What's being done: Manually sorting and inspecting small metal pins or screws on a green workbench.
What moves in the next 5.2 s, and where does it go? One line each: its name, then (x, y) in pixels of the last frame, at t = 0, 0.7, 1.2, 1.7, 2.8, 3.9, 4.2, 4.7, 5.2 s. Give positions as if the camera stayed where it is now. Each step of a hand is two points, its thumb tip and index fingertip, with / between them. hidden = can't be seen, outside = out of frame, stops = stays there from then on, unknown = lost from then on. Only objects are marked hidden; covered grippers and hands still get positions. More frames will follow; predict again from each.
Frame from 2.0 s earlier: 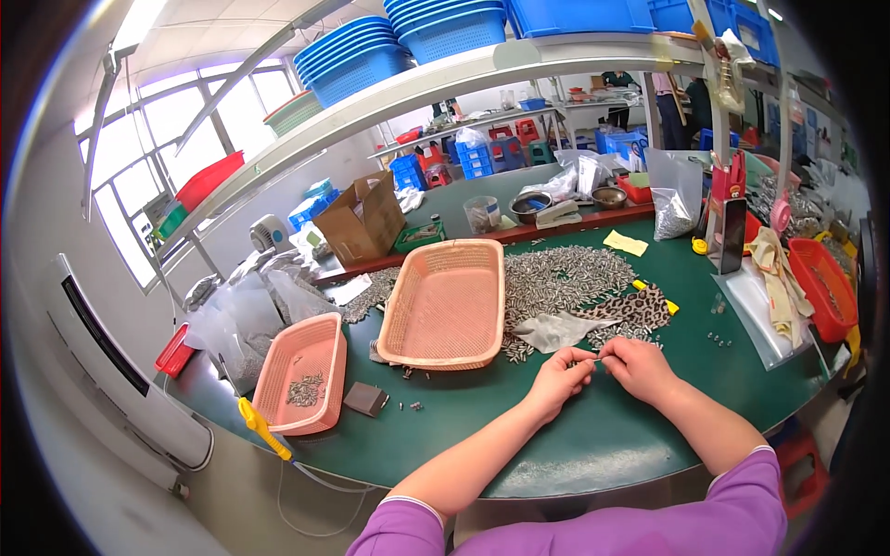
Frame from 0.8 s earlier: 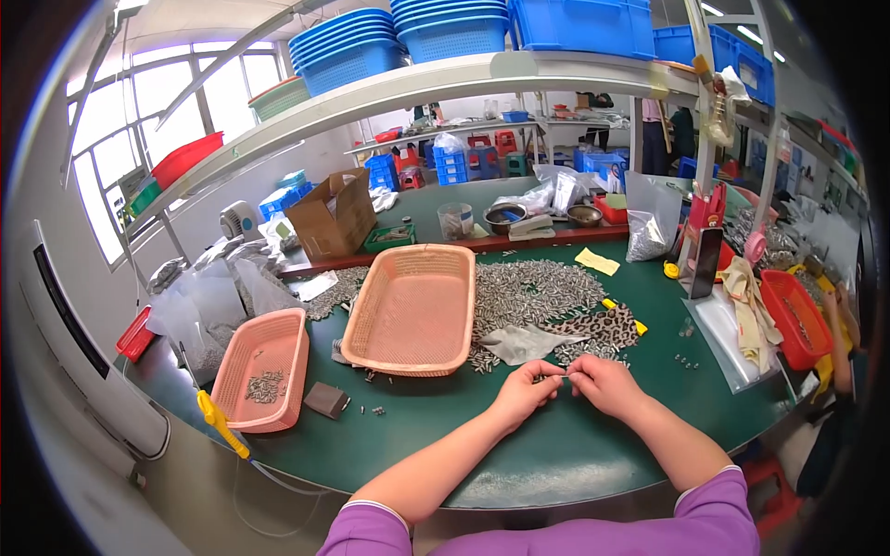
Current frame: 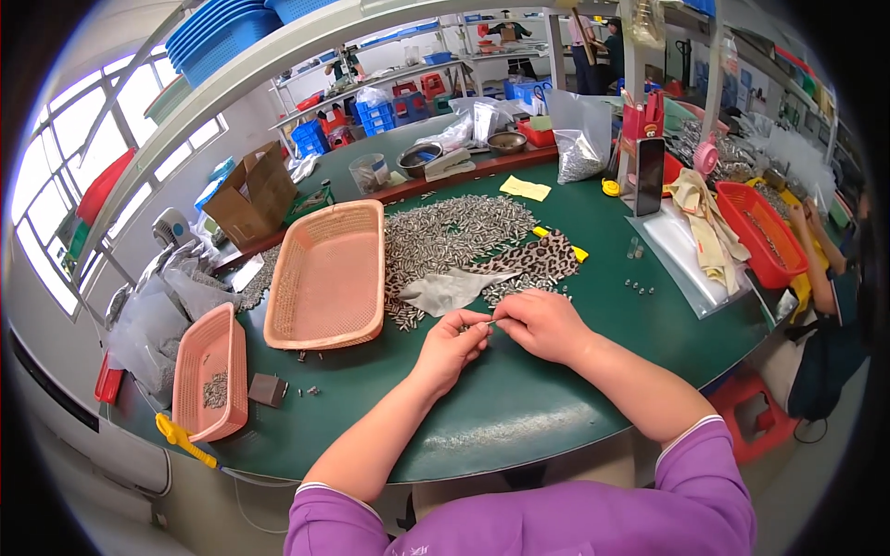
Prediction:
thin metal gauge pin: (491, 322) (488, 321) (489, 323) (487, 323) (487, 324) (589, 321) (620, 319) (640, 336) (647, 335)
handful of small metal sleeves: (474, 329) (464, 329) (464, 329) (462, 330) (461, 331) (427, 314) (509, 283) (731, 197) (762, 245)
left hand: (487, 325)/(488, 320) (483, 326)/(484, 316) (482, 327)/(482, 319) (483, 327)/(483, 319) (482, 328)/(483, 321) (424, 295)/(431, 294) (504, 259)/(511, 262) (736, 170)/(728, 175) (676, 161)/(661, 160)
right hand: (505, 323)/(506, 318) (500, 321)/(501, 315) (498, 323)/(501, 316) (497, 322)/(500, 315) (496, 324)/(500, 320) (510, 279)/(509, 273) (630, 324)/(629, 321) (647, 339)/(649, 339) (654, 338)/(653, 336)

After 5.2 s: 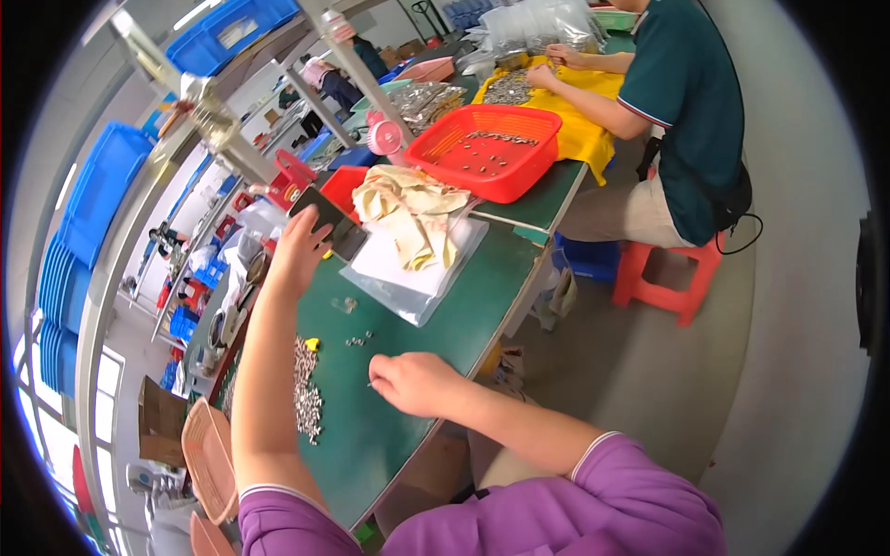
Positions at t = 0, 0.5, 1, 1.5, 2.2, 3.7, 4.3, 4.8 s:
thin metal gauge pin: (370, 384) (370, 363) (273, 407) (271, 410) (281, 444) (274, 421) (273, 403) (281, 435)
left hand: (306, 210)/(315, 207) (256, 470)/(251, 457) (296, 429)/(290, 421) (292, 431)/(285, 426) (283, 449)/(273, 431) (268, 446)/(263, 435) (299, 427)/(292, 423) (283, 441)/(282, 435)
right hand: (378, 382)/(382, 377) (376, 365)/(379, 360) (278, 407)/(276, 400) (277, 412)/(279, 406) (287, 439)/(285, 433) (277, 419)/(279, 413) (279, 403)/(280, 396) (286, 430)/(286, 425)

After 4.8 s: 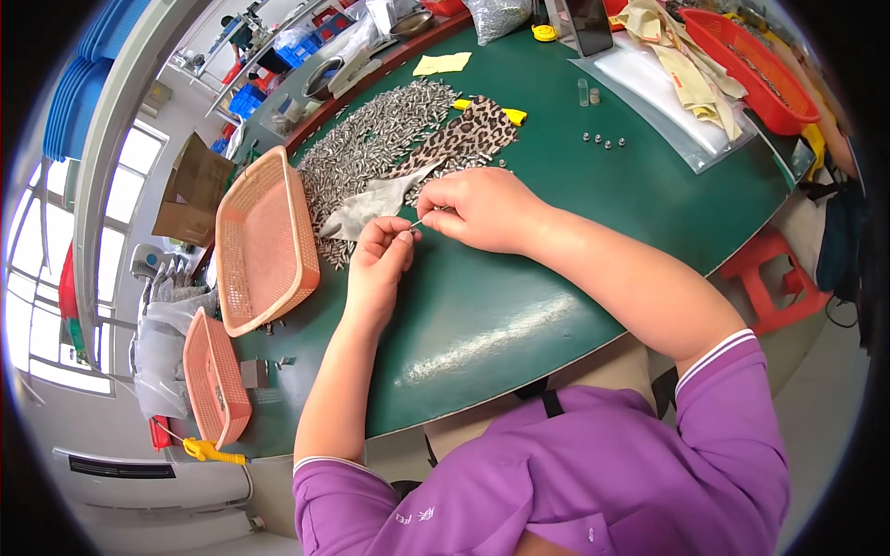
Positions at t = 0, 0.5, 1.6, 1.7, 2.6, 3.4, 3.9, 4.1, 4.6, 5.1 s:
thin metal gauge pin: (417, 222) (417, 222) (428, 177) (427, 176) (421, 222) (427, 170) (422, 182) (420, 219) stops
right hand: (433, 217)/(432, 211) (433, 219)/(435, 212) (438, 178)/(440, 172) (438, 176)/(439, 172) (436, 219)/(432, 209) (438, 170)/(442, 162) (435, 183)/(434, 178) (432, 212)/(430, 204) (434, 219)/(432, 212) (432, 218)/(429, 212)

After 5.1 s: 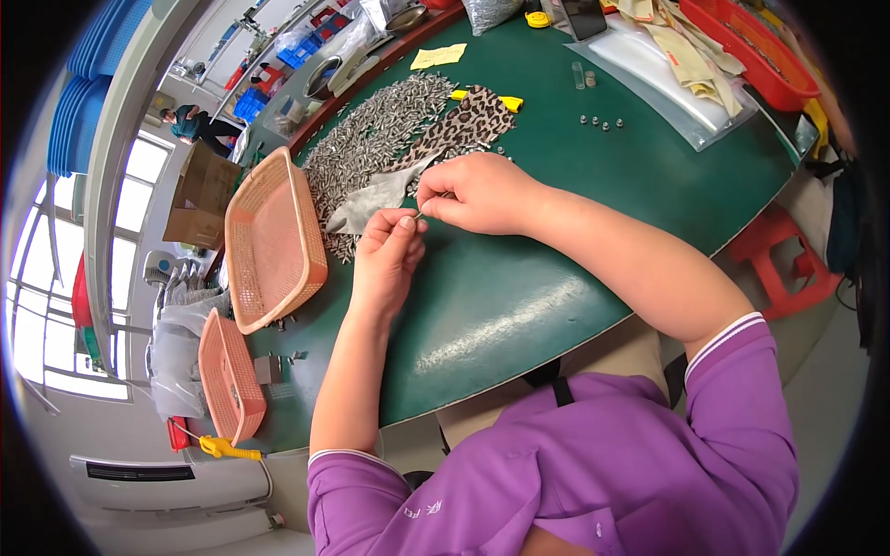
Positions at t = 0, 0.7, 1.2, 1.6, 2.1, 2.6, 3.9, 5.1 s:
thin metal gauge pin: (419, 214) (428, 166) (420, 195) (418, 201) (411, 202) (413, 211) stops
handful of small metal sleeves: (414, 220) (415, 208) (415, 199) (413, 203) (402, 208) (407, 219) stops
left hand: (409, 218)/(411, 215) (445, 216)/(438, 207) (405, 202)/(411, 199) (400, 204)/(407, 199) (393, 207)/(399, 206) (399, 215)/(401, 215) stops
right hand: (432, 209)/(430, 203) (440, 163)/(440, 162) (433, 191)/(431, 183) (430, 199)/(428, 190) (424, 200)/(426, 195) (425, 209)/(427, 205) stops

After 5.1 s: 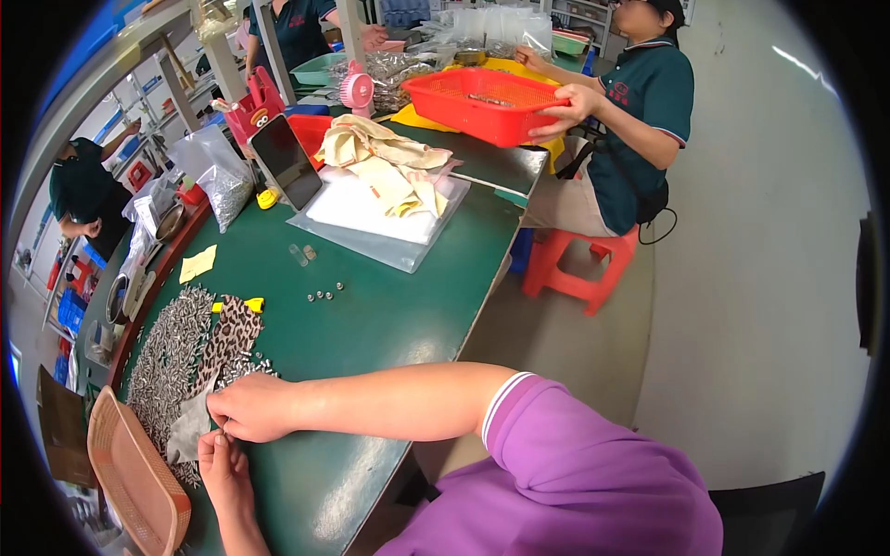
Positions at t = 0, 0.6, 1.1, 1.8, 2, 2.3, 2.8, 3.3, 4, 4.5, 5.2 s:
thin metal gauge pin: (222, 428) (224, 431) (228, 432) (227, 428) (226, 430) (226, 431) (223, 429) (215, 418) (213, 383) (214, 386) (213, 376)
left hand: (215, 435)/(220, 436) (216, 435)/(222, 438) (226, 434)/(228, 434) (225, 431)/(228, 431) (224, 432)/(227, 432) (224, 433)/(226, 433) (221, 431)/(224, 430) (211, 428)/(216, 422) (220, 429)/(224, 419) (225, 432)/(227, 420) (193, 429)/(215, 412)
right hand: (231, 427)/(229, 419) (232, 427)/(233, 421) (235, 430)/(236, 420) (234, 430)/(234, 418) (233, 431)/(233, 418) (232, 431)/(233, 418) (230, 428)/(231, 416) (221, 410)/(220, 399) (219, 380)/(220, 370) (220, 384)/(222, 374) (219, 373)/(219, 365)

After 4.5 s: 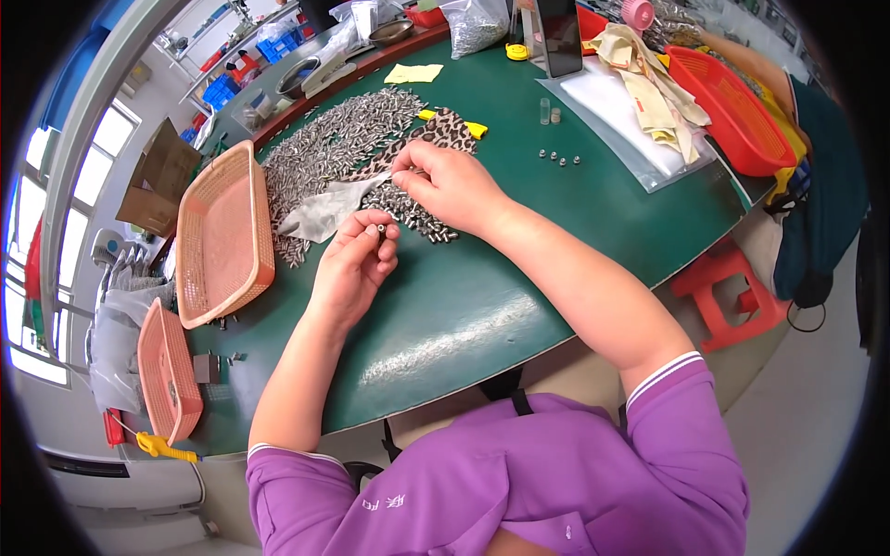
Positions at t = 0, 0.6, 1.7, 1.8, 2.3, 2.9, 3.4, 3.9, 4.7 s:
thin metal gauge pin: (389, 178) (393, 169) hidden hidden hidden (396, 167) (401, 161) (402, 167) (387, 206)
handful of small metal sleeves: (381, 229) (370, 231) (778, 134) (778, 134) (778, 134) hidden hidden hidden hidden
left hand: (372, 226)/(383, 216) (333, 208)/(371, 203) (748, 76)/(725, 69) (743, 83)/(729, 57) (827, 315)/(840, 348) (698, 364)/(756, 371) (293, 239)/(309, 194) (389, 231)/(393, 215) (379, 214)/(380, 208)
right hand: (399, 178)/(404, 171) (404, 168)/(406, 162) (458, 125)/(447, 114) (452, 122)/(442, 113) (400, 171)/(402, 169) (405, 167)/(406, 160) (406, 160)/(413, 156) (408, 167)/(412, 160) (399, 206)/(403, 200)

